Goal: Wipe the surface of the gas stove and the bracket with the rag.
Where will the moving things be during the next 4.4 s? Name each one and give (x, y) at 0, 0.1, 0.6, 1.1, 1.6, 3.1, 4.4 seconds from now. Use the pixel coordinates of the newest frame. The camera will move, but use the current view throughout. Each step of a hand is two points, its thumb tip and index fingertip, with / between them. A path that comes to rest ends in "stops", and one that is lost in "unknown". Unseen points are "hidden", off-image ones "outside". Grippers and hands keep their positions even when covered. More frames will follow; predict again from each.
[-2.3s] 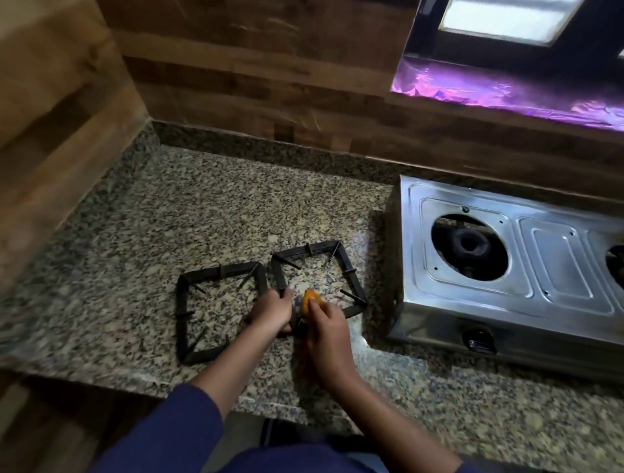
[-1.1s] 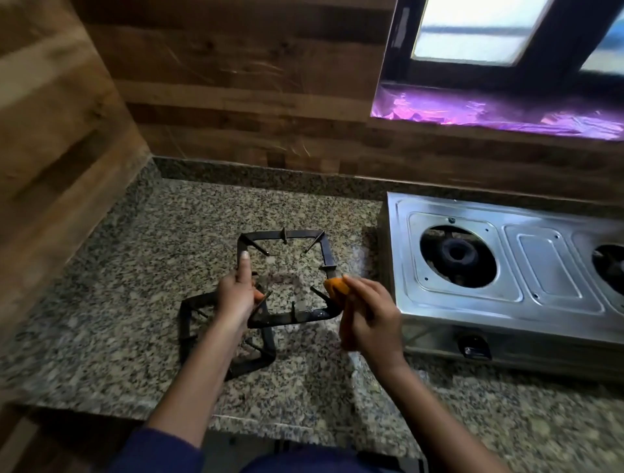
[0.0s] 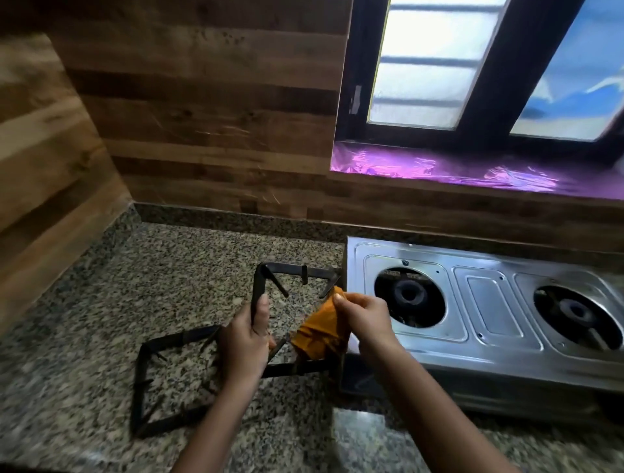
black square burner bracket: (297, 319) (299, 316) (319, 292) (349, 281) (336, 307) (321, 292) (287, 272)
orange rag: (322, 330) (334, 329) (325, 290) (322, 212) (338, 302) (357, 261) (312, 301)
left hand: (264, 299)/(269, 320) (266, 296)/(271, 322) (289, 275)/(293, 296) (329, 267)/(311, 290) (311, 288)/(295, 309) (258, 282)/(263, 273) (236, 258)/(249, 296)
right hand: (335, 298)/(332, 299) (341, 297)/(339, 293) (335, 260)/(328, 250) (330, 224)/(322, 201) (346, 270)/(334, 269) (363, 229)/(352, 237) (317, 300)/(312, 283)

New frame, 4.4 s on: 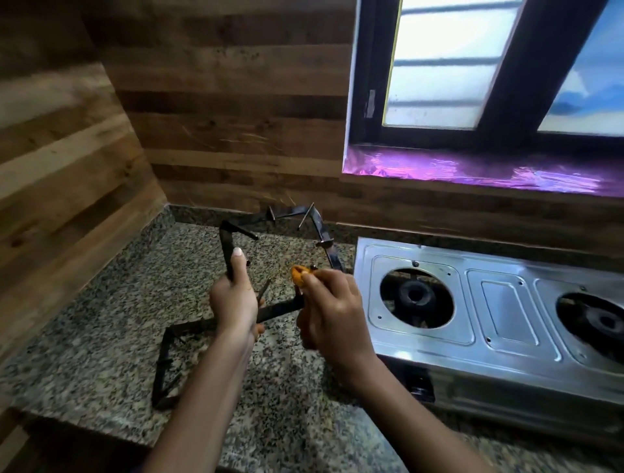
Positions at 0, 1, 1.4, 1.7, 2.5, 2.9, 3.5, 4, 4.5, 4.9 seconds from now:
black square burner bracket: (283, 263) (421, 295) (590, 321) outside (623, 358) outside (606, 328) (586, 332) (586, 333) (588, 325)
orange rag: (303, 291) (487, 390) outside outside outside stops
left hand: (236, 249)/(247, 284) (386, 274)/(400, 294) (585, 293)/(558, 317) outside (619, 305)/(622, 317) (602, 291)/(607, 286) (574, 281)/(581, 277) (560, 283)/(557, 282) (561, 283)/(557, 278) outside
right hand: (309, 290)/(306, 274) (504, 385)/(482, 357) outside outside outside outside outside outside outside outside

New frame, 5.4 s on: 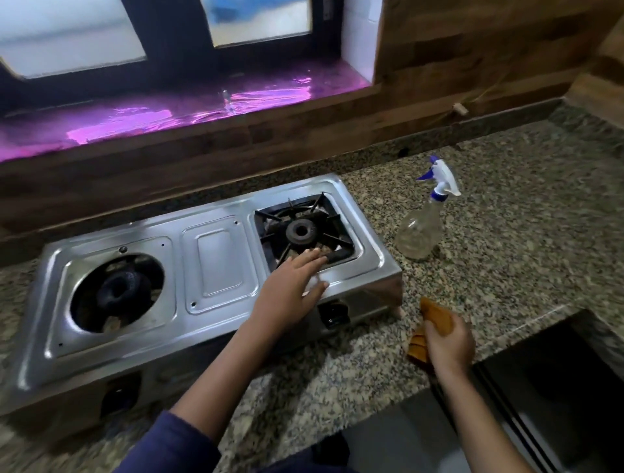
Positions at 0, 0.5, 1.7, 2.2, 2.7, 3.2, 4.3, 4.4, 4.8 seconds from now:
orange rag: (431, 332) (180, 338) outside outside outside outside outside outside outside
left hand: (326, 281)/(326, 256) (93, 358)/(99, 323) outside outside outside outside outside outside outside
right hand: (427, 323)/(440, 315) (220, 311)/(229, 294) outside outside outside outside outside outside outside

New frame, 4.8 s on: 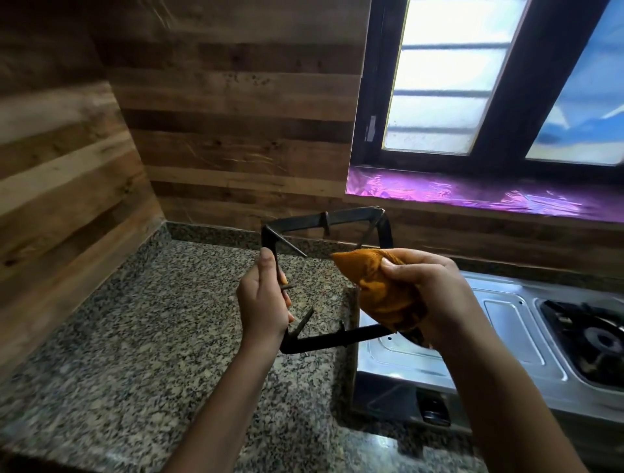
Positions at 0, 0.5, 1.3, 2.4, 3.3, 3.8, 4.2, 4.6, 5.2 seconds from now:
black square burner bracket: (330, 280) (347, 313) (342, 310) (314, 256) (301, 265) (270, 233) (293, 268) (394, 276) outside
orange rag: (382, 288) (379, 262) (319, 235) (382, 259) (365, 254) (308, 320) (340, 290) (444, 328) outside
left hand: (264, 249)/(282, 282) (307, 269)/(309, 309) (309, 267)/(315, 297) (268, 276)/(276, 277) (251, 239)/(269, 264) (206, 230)/(234, 247) (237, 257)/(258, 276) (336, 260)/(359, 282) (608, 322)/outside
right hand: (379, 272)/(366, 261) (399, 250)/(401, 234) (336, 252)/(330, 229) (390, 247)/(393, 249) (379, 238)/(373, 236) (310, 322)/(309, 306) (342, 313)/(341, 291) (449, 328)/(449, 307) outside

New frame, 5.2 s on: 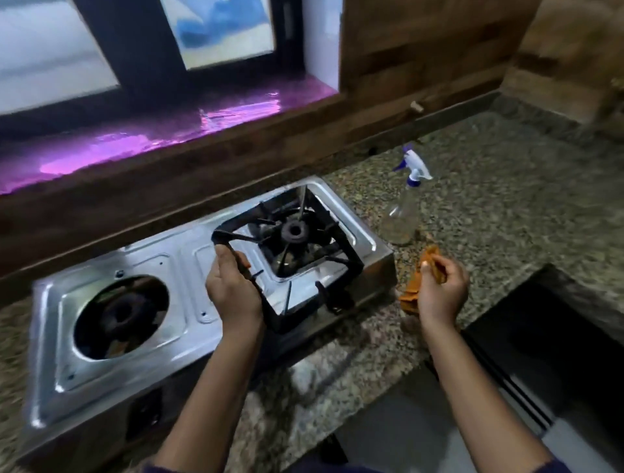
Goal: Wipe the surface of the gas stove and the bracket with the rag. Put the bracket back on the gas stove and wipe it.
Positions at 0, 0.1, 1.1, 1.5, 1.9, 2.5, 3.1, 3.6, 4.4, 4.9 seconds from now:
black square burner bracket: (289, 257) (310, 256) (188, 288) (117, 320) (102, 316) (124, 312) (105, 320) (107, 319) (118, 317) (119, 316)
orange rag: (419, 283) (423, 292) (419, 299) stops
left hand: (216, 244)/(245, 263) (244, 238)/(271, 258) (125, 335)/(124, 318) (47, 373)/(40, 357) (35, 357)/(33, 350) (82, 302)/(72, 302) (72, 297)/(67, 294) (71, 295)/(70, 289) (79, 305)/(87, 284) (139, 325)/(141, 300)
right hand: (425, 264)/(431, 258) (428, 271)/(432, 266) (220, 252)/(229, 233) (163, 285)/(162, 269) (142, 295)/(145, 301) (144, 318)/(149, 326) (108, 343)/(119, 354) (103, 345)/(120, 350) (171, 324)/(161, 316) (183, 315)/(175, 304)

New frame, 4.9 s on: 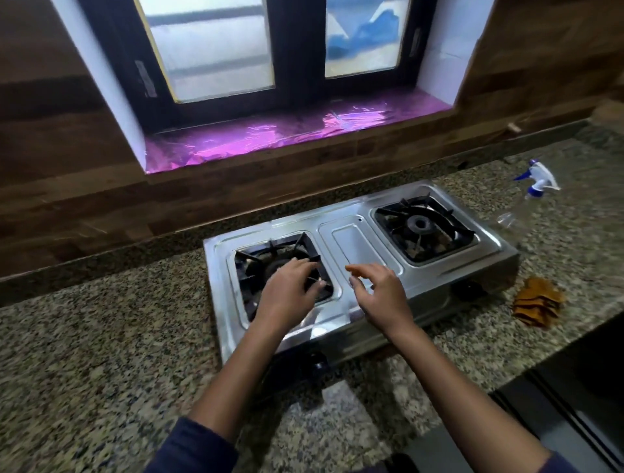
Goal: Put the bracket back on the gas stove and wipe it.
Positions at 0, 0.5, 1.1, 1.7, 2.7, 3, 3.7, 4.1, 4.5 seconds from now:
orange rag: (537, 301) (537, 301) (540, 301) (358, 299) (275, 324) (221, 315) (342, 297) (333, 261) (329, 259)
left hand: (323, 281)/(317, 262) (506, 318)/(503, 299) (502, 316)/(503, 300) (290, 308)/(275, 296) (149, 304)/(213, 305) (153, 291)/(215, 292) (325, 277)/(325, 277) stops
right hand: (353, 279)/(345, 268) (530, 301)/(524, 292) (541, 286)/(543, 282) (376, 315)/(355, 300) (270, 345)/(275, 330) (218, 344)/(229, 323) (347, 303)/(344, 294) (333, 251)/(334, 248) (331, 254)/(320, 241)

